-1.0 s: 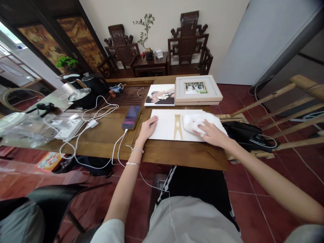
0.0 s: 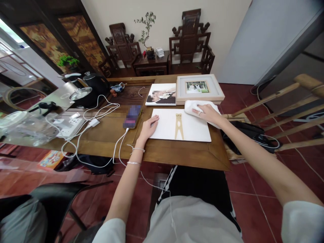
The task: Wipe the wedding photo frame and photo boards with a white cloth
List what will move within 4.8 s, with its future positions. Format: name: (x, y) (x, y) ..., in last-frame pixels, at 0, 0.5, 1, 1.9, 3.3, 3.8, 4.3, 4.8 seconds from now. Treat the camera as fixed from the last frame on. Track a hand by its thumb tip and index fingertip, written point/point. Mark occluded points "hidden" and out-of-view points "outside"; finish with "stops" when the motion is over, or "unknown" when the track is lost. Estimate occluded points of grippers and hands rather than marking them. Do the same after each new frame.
white cloth: (201, 110) (208, 138) (198, 116) (185, 140) (180, 137) (180, 114) (166, 130) (177, 122)
left hand: (157, 122)/(160, 119) (158, 121)/(160, 119) (157, 121)/(161, 119) (157, 121)/(161, 119) (157, 122)/(161, 119) (157, 122)/(160, 119) (142, 112)/(150, 109) (158, 120)/(159, 117)
right hand: (192, 110)/(194, 114) (202, 148)/(201, 152) (190, 120)/(190, 121) (182, 157)/(173, 156) (173, 153)/(167, 149) (172, 121)/(167, 117) (164, 144)/(157, 142) (175, 130)/(170, 128)

